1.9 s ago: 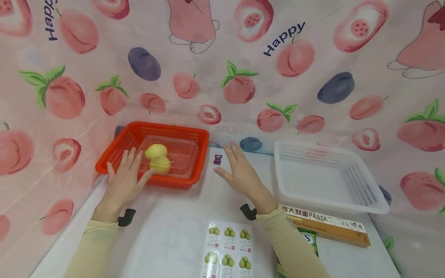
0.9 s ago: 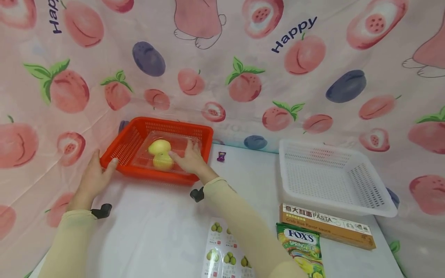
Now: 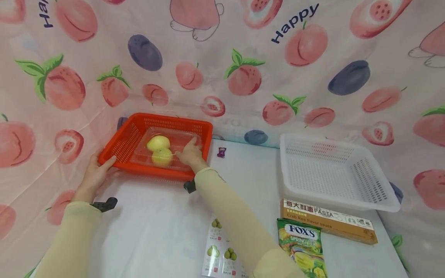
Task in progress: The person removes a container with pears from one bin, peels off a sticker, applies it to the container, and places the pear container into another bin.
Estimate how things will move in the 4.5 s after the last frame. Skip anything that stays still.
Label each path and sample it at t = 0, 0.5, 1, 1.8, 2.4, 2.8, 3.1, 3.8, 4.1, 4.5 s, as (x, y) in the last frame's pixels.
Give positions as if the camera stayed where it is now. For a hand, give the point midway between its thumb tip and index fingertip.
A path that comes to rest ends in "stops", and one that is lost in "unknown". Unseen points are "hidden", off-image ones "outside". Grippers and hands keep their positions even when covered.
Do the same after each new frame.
clear plastic container with two pears: (166, 149) (164, 149) (162, 148) (162, 147) (162, 144) (160, 139) (166, 137) (205, 145) (225, 152) (245, 170)
right hand: (189, 144) (181, 153) (182, 151) (189, 147) (187, 144) (186, 140) (194, 137) (239, 146) (259, 156) (280, 176)

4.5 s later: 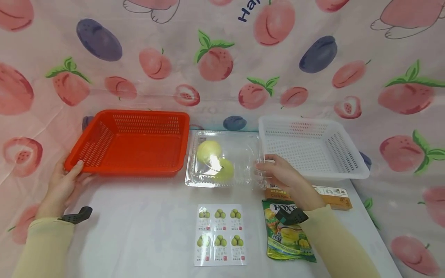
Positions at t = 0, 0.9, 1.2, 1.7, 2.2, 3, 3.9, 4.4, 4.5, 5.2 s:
clear plastic container with two pears: (225, 159) (224, 178) (222, 177) stops
right hand: (259, 161) (254, 179) (252, 177) (251, 174) (259, 175) (259, 197) (230, 222) (230, 225) (230, 225) (227, 221)

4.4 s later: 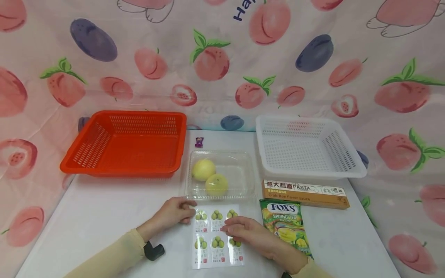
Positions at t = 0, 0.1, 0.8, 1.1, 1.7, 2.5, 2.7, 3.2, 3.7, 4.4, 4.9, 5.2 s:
small white pear sticker: (201, 221) (201, 221) (201, 221) (201, 221) (205, 225) (208, 224) (213, 220) (224, 192) (225, 170) (224, 165) stops
left hand: (197, 209) (197, 211) (198, 214) (202, 214) (204, 214) (193, 208) (188, 208) (205, 188) (220, 168) (220, 162) (219, 164) (218, 166)
right hand: (228, 225) (228, 225) (225, 221) (220, 219) (213, 219) (215, 219) (220, 215) (233, 189) (233, 167) (230, 161) stops

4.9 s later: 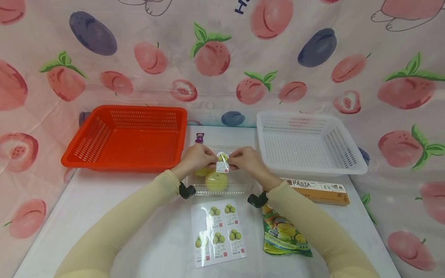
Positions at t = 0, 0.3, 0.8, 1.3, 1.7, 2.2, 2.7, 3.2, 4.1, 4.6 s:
left hand: (219, 160) (218, 162) (217, 161) (199, 160) (181, 177) (180, 187) (186, 182) (192, 175) (192, 172) (188, 176)
right hand: (229, 160) (229, 160) (229, 159) (252, 154) (316, 142) (364, 145) (367, 154) (363, 157) stops

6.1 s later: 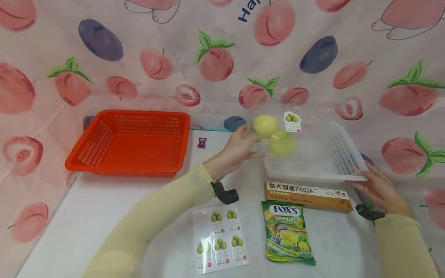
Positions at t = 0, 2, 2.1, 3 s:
clear plastic container with two pears: (286, 133) (306, 152) stops
small white pear sticker: (293, 122) (309, 141) stops
left hand: (255, 131) (282, 148) (282, 149) (278, 127)

